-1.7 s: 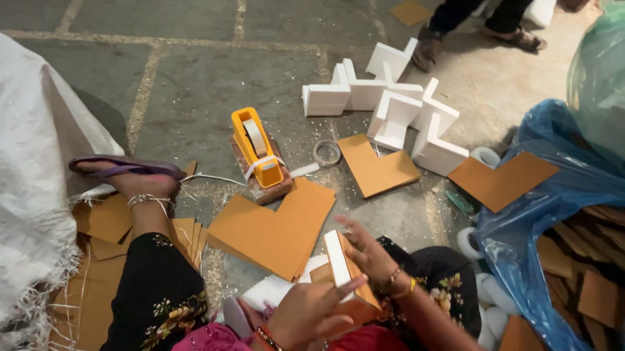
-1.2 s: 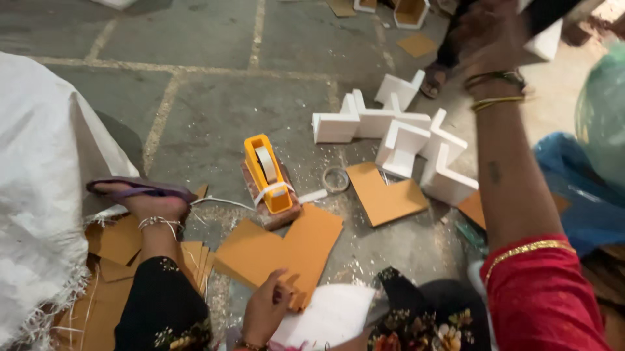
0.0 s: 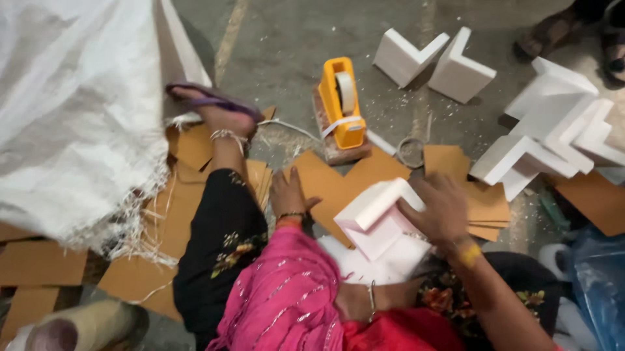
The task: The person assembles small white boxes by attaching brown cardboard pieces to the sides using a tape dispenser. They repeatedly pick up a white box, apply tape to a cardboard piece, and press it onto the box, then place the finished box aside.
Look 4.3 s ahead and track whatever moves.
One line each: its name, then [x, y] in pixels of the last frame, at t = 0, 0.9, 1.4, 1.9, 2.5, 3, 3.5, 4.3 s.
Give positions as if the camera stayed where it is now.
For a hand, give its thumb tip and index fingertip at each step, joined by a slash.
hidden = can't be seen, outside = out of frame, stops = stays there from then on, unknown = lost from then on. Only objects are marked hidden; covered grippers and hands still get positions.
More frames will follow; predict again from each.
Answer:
white foam corner box: [379, 216] [347, 202] [337, 206] [338, 208] [343, 210] [341, 195] [335, 183] [344, 198]
small L-shaped brown cardboard: hidden [458, 197] [406, 164] [339, 220] [342, 230] [346, 222] [345, 208] [345, 216]
large L-shaped brown cardboard: [332, 190] [332, 190] [332, 190] [332, 190] [375, 170] [350, 173] [347, 174] [343, 176]
left hand: [319, 199]/[293, 168] [332, 195]/[332, 168] [323, 196]/[319, 170] [328, 195]/[322, 180] [323, 210]/[317, 181] [340, 188]/[335, 169] [330, 178]/[330, 163] [329, 202]/[345, 182]
right hand: [400, 196]/[412, 179] [419, 236]/[438, 194] [410, 205]/[407, 181] [347, 267]/[337, 223] [401, 174]/[397, 166] [367, 166]/[364, 167] [358, 173]/[361, 187] [357, 178]/[353, 174]

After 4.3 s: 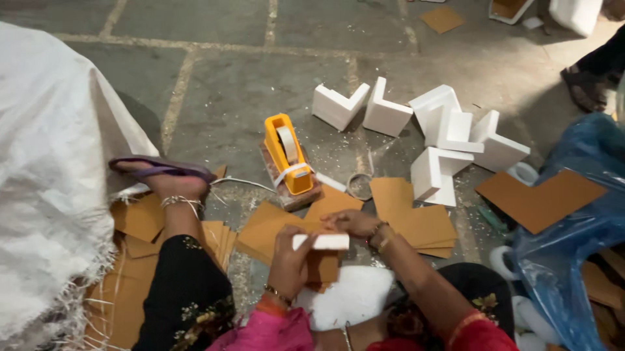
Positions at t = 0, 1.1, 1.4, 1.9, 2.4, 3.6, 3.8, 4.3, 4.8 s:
white foam corner box: [320, 249] [302, 225] [307, 222] [319, 239] [331, 266] [312, 231] [317, 232] [330, 246] [357, 258]
small L-shaped brown cardboard: [322, 267] [309, 239] [315, 247] [321, 264] [327, 288] [318, 254] [323, 256] [333, 265] [358, 281]
large L-shaped brown cardboard: [317, 227] hidden hidden hidden [327, 248] hidden hidden [324, 222] [346, 240]
left hand: [305, 254]/[317, 234] [309, 225]/[308, 206] [303, 223]/[302, 202] [312, 239]/[318, 218] [327, 277]/[341, 268] [309, 224]/[308, 213] [312, 230]/[309, 213] [317, 246]/[324, 224] [329, 264]/[326, 251]
right hand: [331, 227]/[328, 223] [307, 170]/[310, 173] [325, 218]/[328, 223] [323, 208]/[321, 203] [348, 238]/[344, 233] [333, 228]/[332, 237] [323, 231]/[332, 224] [334, 221]/[332, 219] [381, 218]/[354, 208]

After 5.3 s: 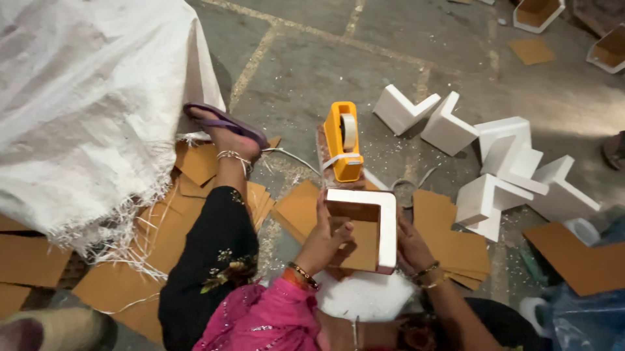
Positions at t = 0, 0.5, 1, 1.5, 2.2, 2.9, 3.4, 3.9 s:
white foam corner box: [362, 226] [322, 230] [359, 233] [367, 232] [409, 305] hidden hidden hidden
white foam corner box: [514, 164] [514, 164] [514, 164] [514, 164] [514, 164] [506, 161] [460, 166] [344, 235]
large L-shaped brown cardboard: [360, 230] [335, 234] [367, 230] [375, 234] [422, 314] hidden hidden hidden
left hand: [347, 224]/[318, 191] [320, 216]/[315, 192] [353, 212]/[349, 203] [364, 219]/[351, 202] [375, 328]/[395, 284] [321, 229]/[322, 224] [316, 230]/[301, 202] [309, 215]/[299, 191]
right hand: [395, 227]/[395, 211] [367, 184]/[366, 185] [367, 215]/[372, 212] [357, 175]/[363, 178] [413, 253]/[400, 245] [497, 167]/[499, 151] [494, 182]/[508, 171] [356, 218]/[362, 201]

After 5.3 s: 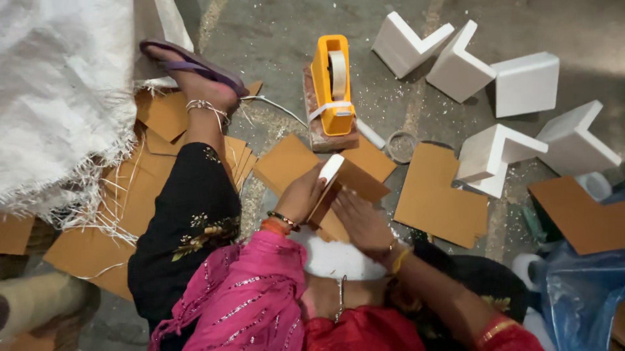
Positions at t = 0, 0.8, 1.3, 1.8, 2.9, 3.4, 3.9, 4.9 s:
white foam corner box: [332, 183] [330, 201] [331, 189] [332, 180] [346, 191] [339, 175] [340, 173] [341, 179]
small L-shaped brown cardboard: [350, 195] [327, 229] [336, 216] [338, 207] [339, 215] [338, 199] [334, 203] [343, 207]
large L-shaped brown cardboard: hidden [372, 173] [340, 166] hidden [345, 159] [321, 145] hidden hidden
left hand: [326, 179]/[326, 161] [308, 203]/[312, 170] [321, 201]/[305, 165] [330, 179]/[331, 164] [332, 192]/[346, 179] [313, 195]/[312, 178] [340, 174]/[337, 149] [335, 178]/[342, 157]
right hand: [344, 229]/[334, 200] [438, 177]/[432, 172] [360, 174]/[360, 176] [352, 108]/[356, 112] [355, 164]/[353, 158] [365, 190]/[368, 179] [358, 163]/[354, 155] [346, 134]/[344, 135]

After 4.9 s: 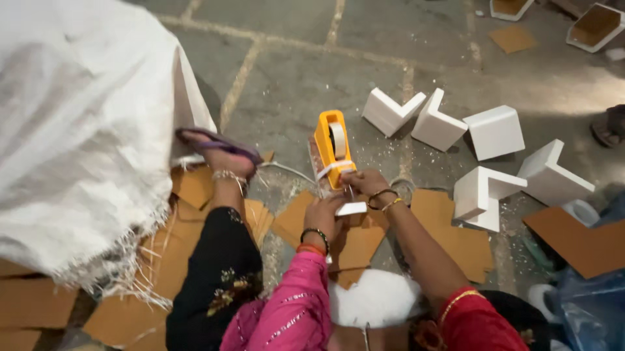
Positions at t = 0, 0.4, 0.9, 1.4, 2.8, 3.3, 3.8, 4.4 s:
white foam corner box: [348, 220] [367, 251] [335, 232] [343, 221] [383, 261] [347, 237] [358, 232] [361, 238]
small L-shaped brown cardboard: [353, 244] [362, 271] [339, 241] [344, 245] [386, 285] hidden hidden hidden
large L-shaped brown cardboard: hidden [361, 234] hidden hidden [380, 242] [354, 238] [366, 229] [369, 242]
left hand: [342, 220]/[345, 200] [361, 256]/[371, 245] [311, 225]/[300, 205] [345, 220]/[344, 200] [370, 264]/[374, 249] [330, 217]/[324, 205] [344, 215]/[341, 206] [360, 231]/[348, 208]
right hand: [346, 182]/[344, 183] [375, 232]/[376, 227] [361, 216]/[359, 206] [346, 156]/[345, 162] [391, 233]/[382, 229] [359, 177]/[362, 176] [354, 219]/[363, 210] [353, 179]/[353, 183]

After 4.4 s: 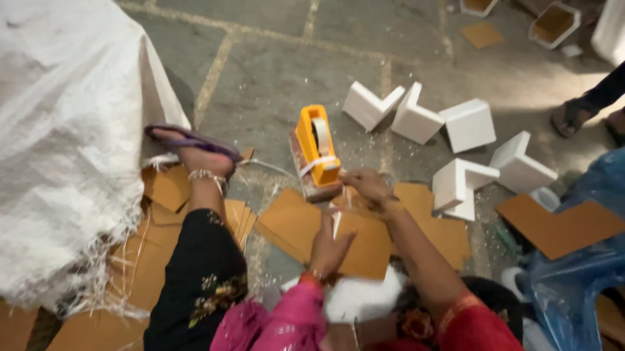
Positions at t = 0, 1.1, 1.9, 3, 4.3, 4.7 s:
white foam corner box: [460, 186] [460, 186] [387, 194] [327, 241] [334, 225] [336, 230]
small L-shaped brown cardboard: [435, 229] [435, 229] [435, 229] [423, 226] [332, 244] [338, 256]
large L-shaped brown cardboard: [291, 222] [291, 222] [291, 222] [291, 222] [291, 222] [366, 205]
left hand: [355, 234]/[341, 211] [315, 258]/[314, 247] [303, 233]/[279, 205] [308, 237]/[301, 215] [312, 226]/[303, 213] [313, 238]/[305, 212]
right hand: [345, 180]/[344, 184] [508, 75]/[504, 76] [420, 197]/[436, 173] [384, 254]/[396, 213] [327, 299]/[321, 248] [376, 229]/[372, 219]

